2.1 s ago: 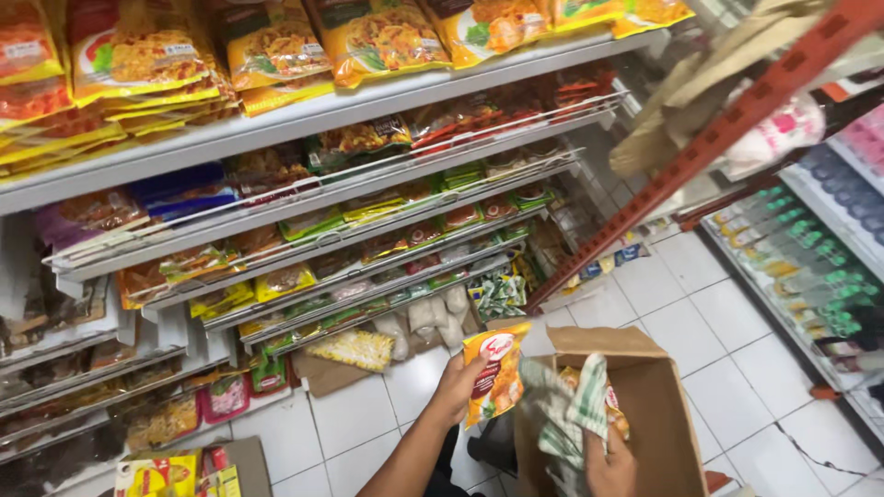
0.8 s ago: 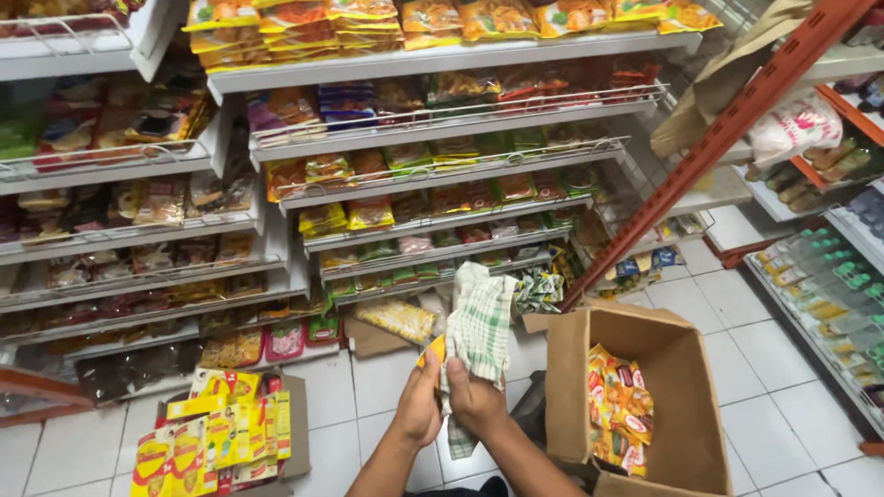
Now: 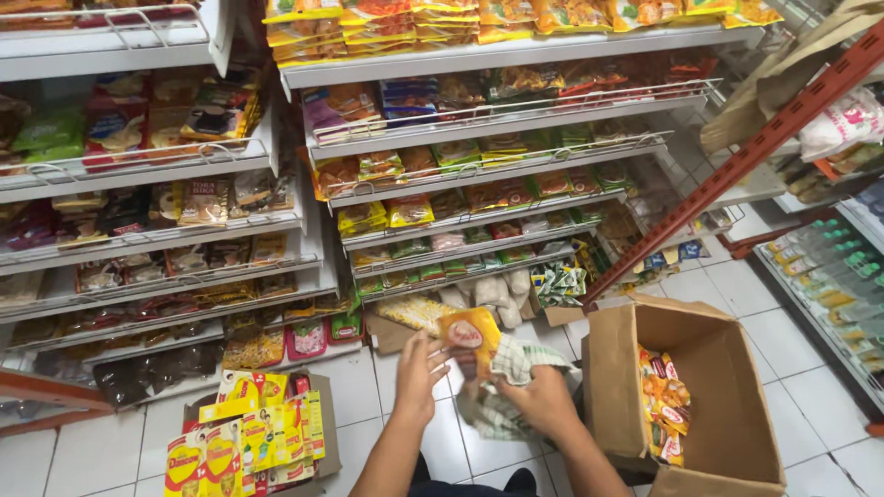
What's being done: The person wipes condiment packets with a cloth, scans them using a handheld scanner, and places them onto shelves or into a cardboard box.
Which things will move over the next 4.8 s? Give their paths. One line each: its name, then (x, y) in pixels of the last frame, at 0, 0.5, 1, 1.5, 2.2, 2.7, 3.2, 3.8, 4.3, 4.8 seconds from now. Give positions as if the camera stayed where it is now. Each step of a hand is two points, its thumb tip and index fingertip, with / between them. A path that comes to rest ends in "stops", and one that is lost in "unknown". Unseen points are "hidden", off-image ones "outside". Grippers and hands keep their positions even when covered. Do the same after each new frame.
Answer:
yellow-orange Sasa seasoning packet: (470, 342) (437, 324) (374, 340) (362, 321) (413, 352) (378, 352) (360, 332) (360, 308) (378, 301) (401, 339)
green and white checked cloth: (508, 384) (480, 368) (473, 377) (402, 344) (454, 354) (438, 413) (391, 381) (391, 347) (402, 347) (447, 311)
left hand: (421, 335)/(431, 333) (407, 322)/(451, 305) (354, 309)/(388, 292) (378, 305)/(417, 293) (378, 327)/(426, 309) (322, 330)/(374, 292) (373, 330)/(400, 319) (360, 323)/(397, 292) (349, 314)/(398, 287) (369, 312)/(416, 292)
right hand: (496, 389)/(505, 380) (463, 392)/(459, 379) (504, 351)/(492, 358) (383, 391)/(377, 358) (448, 306)/(447, 317) (447, 360)/(440, 363) (360, 436)/(372, 385) (364, 415)/(353, 374) (374, 414)/(360, 358) (431, 297)/(434, 276)

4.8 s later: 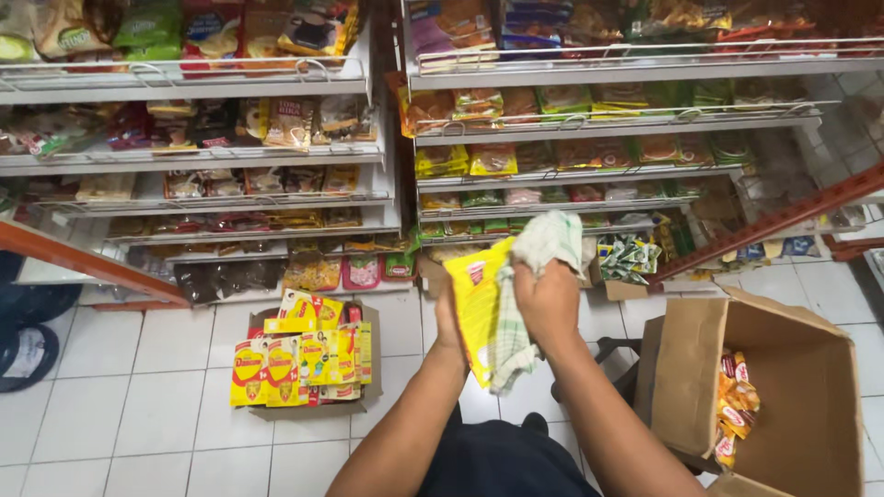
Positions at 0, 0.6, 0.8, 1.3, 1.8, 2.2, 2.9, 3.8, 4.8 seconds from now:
yellow-orange Sasa seasoning packet: (478, 304) (501, 288) (473, 289) (443, 291) (442, 273) (445, 277) (440, 298) (442, 306) (521, 295)
green and white checked cloth: (532, 283) (546, 323) (509, 317) (478, 339) (472, 333) (482, 317) (475, 331) (484, 338) (503, 360)
left hand: (449, 270)/(499, 257) (423, 268)/(449, 264) (473, 290)/(512, 289) (421, 291)/(466, 273) (402, 277)/(454, 248) (441, 285)/(488, 267) (425, 286)/(479, 269) (396, 293)/(432, 264) (476, 288)/(534, 284)
right hand: (517, 266)/(522, 244) (524, 328)/(524, 300) (490, 372)/(483, 338) (463, 359)/(443, 341) (468, 374)/(445, 354) (462, 333)/(443, 314) (461, 347)/(448, 308) (467, 339)/(448, 318) (493, 373)/(490, 325)

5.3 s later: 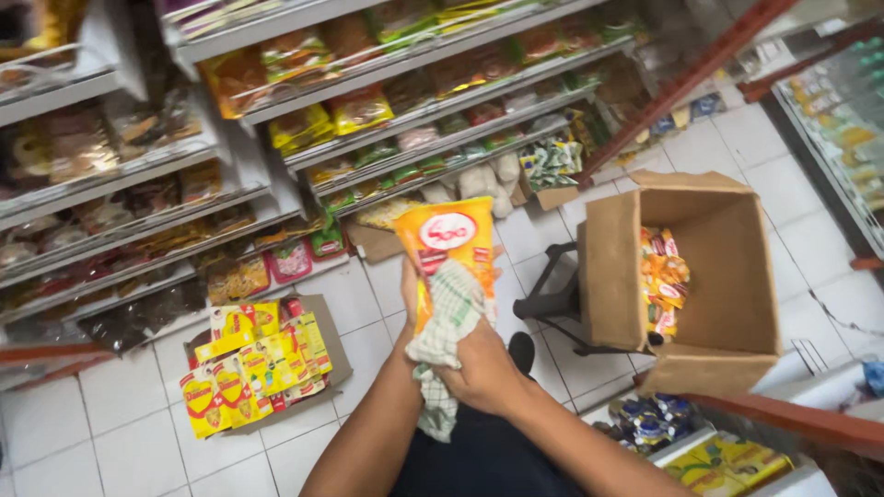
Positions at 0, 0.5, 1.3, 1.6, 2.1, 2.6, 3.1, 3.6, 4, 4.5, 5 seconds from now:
yellow-orange Sasa seasoning packet: (449, 255) (482, 270) (642, 260) (632, 260) (576, 232) (549, 261) (547, 269) (598, 222) (608, 208) (602, 211) (562, 241)
green and white checked cloth: (445, 338) (561, 268) (606, 210) stops
black handheld barcode scanner: (655, 338) (655, 338) (655, 338) (655, 338) (655, 338) (612, 300) (606, 301) (668, 291) (691, 286) (678, 288) (688, 291)
left hand: (407, 248)/(475, 234) (432, 239)/(498, 213) (604, 242)/(601, 242) (621, 261)/(622, 255) (581, 245)/(574, 231) (535, 263)/(538, 261) (535, 265)/(539, 269) (579, 220)/(590, 216) (591, 207)/(601, 201) (584, 209)/(597, 203) (556, 241)/(559, 232)
right hand: (433, 360)/(418, 335) (643, 229)/(637, 219) (665, 282)/(650, 253) (665, 270)/(654, 249) (653, 282)/(648, 278) (614, 326)/(619, 319) (605, 325)/(608, 319) (657, 312)/(661, 311) (679, 323)/(673, 309) (665, 327)/(661, 306) (666, 302)/(665, 310)

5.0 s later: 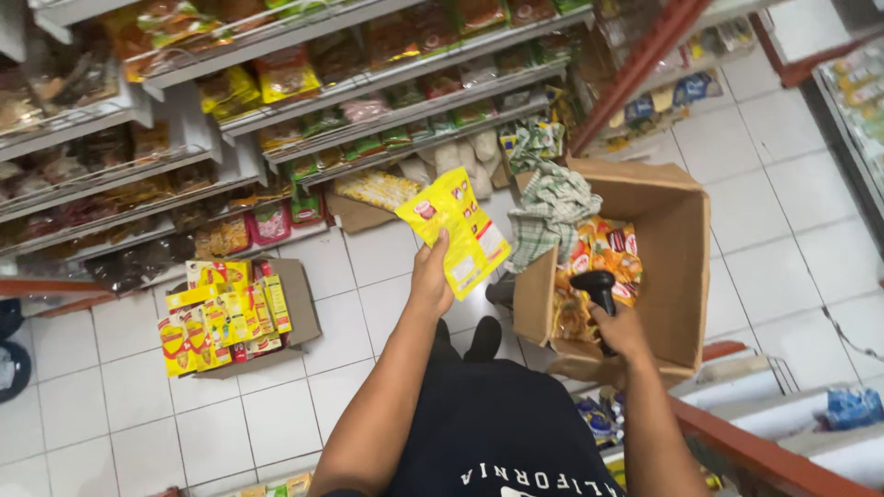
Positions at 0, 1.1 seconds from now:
yellow-orange Sasa seasoning packet: (454, 232) (403, 254)
left hand: (444, 233)/(457, 222) (391, 244)/(402, 232)
right hand: (586, 302)/(589, 310) (398, 305)/(387, 276)

